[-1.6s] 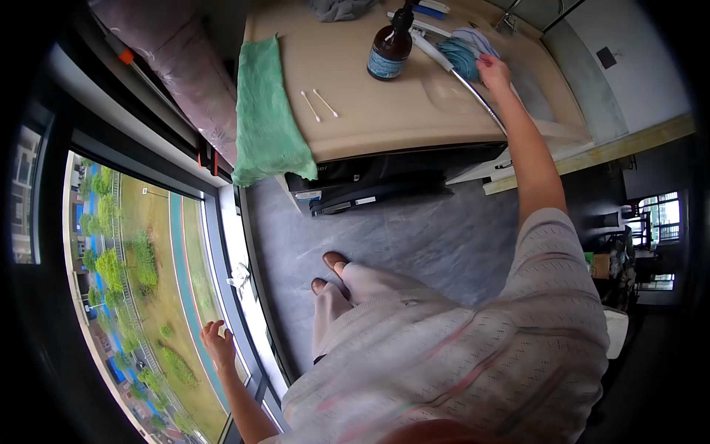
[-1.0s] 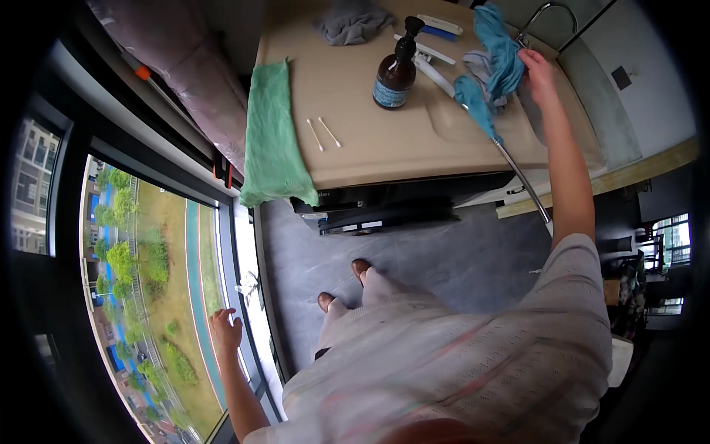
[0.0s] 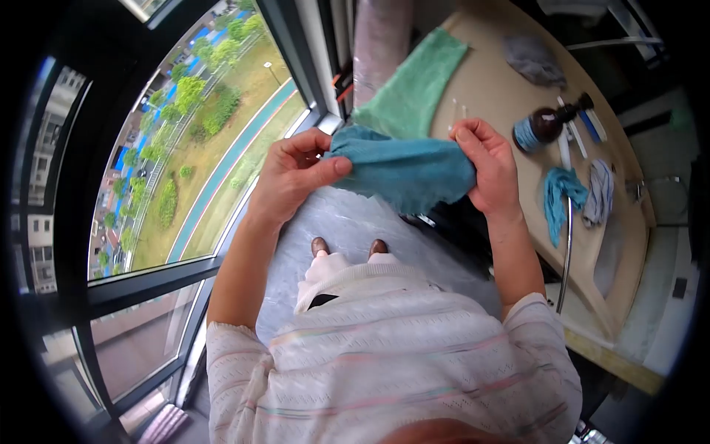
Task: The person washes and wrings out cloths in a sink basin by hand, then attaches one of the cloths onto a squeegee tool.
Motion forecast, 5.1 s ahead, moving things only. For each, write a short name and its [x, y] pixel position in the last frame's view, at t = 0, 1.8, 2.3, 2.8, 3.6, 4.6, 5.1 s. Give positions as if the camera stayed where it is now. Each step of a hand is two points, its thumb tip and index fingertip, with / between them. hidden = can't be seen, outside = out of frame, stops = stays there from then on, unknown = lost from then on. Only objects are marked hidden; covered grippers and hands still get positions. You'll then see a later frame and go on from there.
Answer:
teal cloth with frayed edges: [404, 169] [258, 322] [274, 348] [294, 376] [551, 234] [538, 221] [500, 331]
right hand: [458, 134]/[450, 127] [266, 317]/[260, 311] unknown

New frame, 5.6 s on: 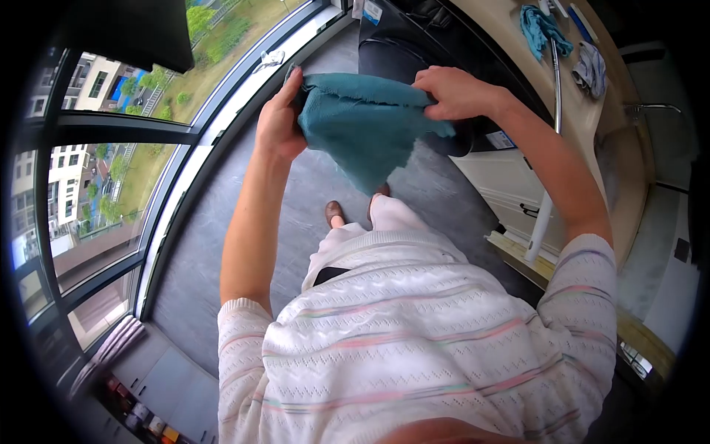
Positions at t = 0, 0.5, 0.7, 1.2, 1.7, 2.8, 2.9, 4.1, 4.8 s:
teal cloth with frayed edges: [364, 122] [301, 135] [309, 168] [307, 152] [313, 151] [324, 199] [319, 191] [315, 171] [315, 171]
white flat-head squeegee with metal pole: [557, 111] [557, 111] [557, 111] [557, 111] [557, 111] [557, 111] [557, 111] [557, 111] [618, 103]
left hand: [297, 71]/[319, 79] [229, 158]/[254, 149] [237, 162]/[244, 160] [239, 157]/[237, 156] [236, 147]/[235, 163] [284, 213]/[283, 211] [282, 206]/[281, 204] [308, 235]/[307, 227] [318, 221]/[318, 215]
right hand: [427, 114]/[414, 102] [362, 102]/[338, 113] [355, 130]/[351, 137] [361, 141]/[364, 129] [375, 160]/[382, 159] [354, 184]/[353, 181] [348, 174]/[347, 172] [539, 169]/[555, 142] [594, 189]/[604, 186]

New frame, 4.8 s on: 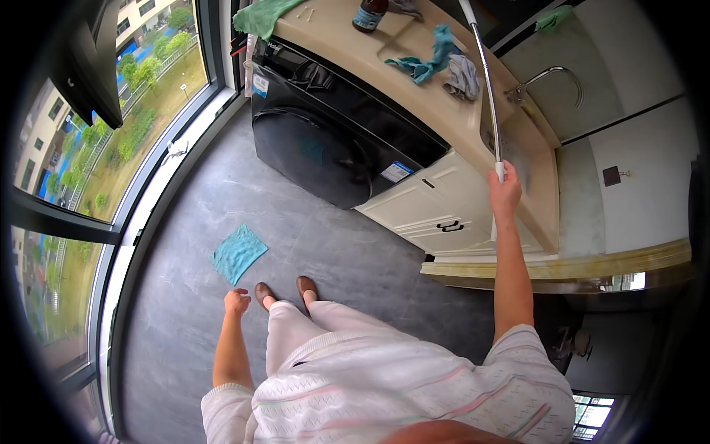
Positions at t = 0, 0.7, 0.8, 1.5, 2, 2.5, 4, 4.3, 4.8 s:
white flat-head squeegee with metal pole: [489, 89] [346, 253] [320, 264] [269, 284] [267, 287] [270, 286] [286, 289] [278, 299] [279, 297]
left hand: [249, 299]/[246, 293] [241, 200]/[280, 185] [222, 212]/[246, 202] [176, 257]/[186, 258] [176, 261]/[180, 264] [180, 258]/[182, 264] [179, 264]/[182, 265] [179, 273]/[177, 274] [183, 266]/[181, 269]
right hand: [492, 170]/[501, 163] [451, 333]/[447, 328] [431, 327]/[427, 322] [381, 315]/[381, 313] [384, 315]/[381, 305] [384, 314]/[379, 300] [409, 310]/[399, 297] [405, 329]/[394, 314] [402, 330]/[390, 314]

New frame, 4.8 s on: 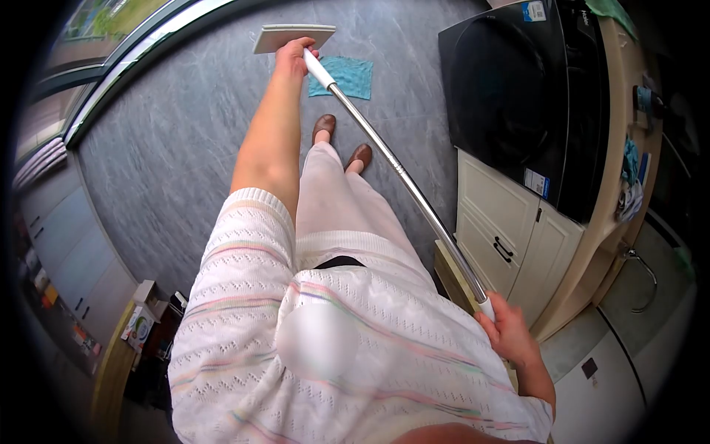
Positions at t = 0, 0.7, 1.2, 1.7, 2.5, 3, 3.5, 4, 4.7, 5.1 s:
teal cloth with frayed edges: [344, 78] [344, 78] [344, 78] [344, 78] [344, 78] [338, 79] [340, 77] [257, 80] [201, 26] [253, 32]
white flat-head squeegee with metal pole: [399, 169] [408, 161] [364, 96] [337, 73] [331, 69] [328, 68] [353, 70] [338, 109] [214, 97] [152, 115]
left hand: [313, 40]/[308, 41] [330, 77]/[324, 85] [259, 160]/[255, 161] [255, 179]/[254, 180] [255, 182]/[255, 183] [258, 197]/[259, 198] [252, 201]/[252, 201] [267, 132]/[274, 131] [227, 89]/[222, 87] [169, 95]/[166, 94]
right hand: [478, 317]/[483, 295] [474, 274]/[476, 253] [399, 120]/[408, 125] [371, 81]/[376, 86] [363, 75]/[370, 80] [347, 72]/[351, 76] [385, 66]/[394, 64] [424, 151]/[425, 145] [433, 76]/[414, 48] [154, 45]/[140, 30]

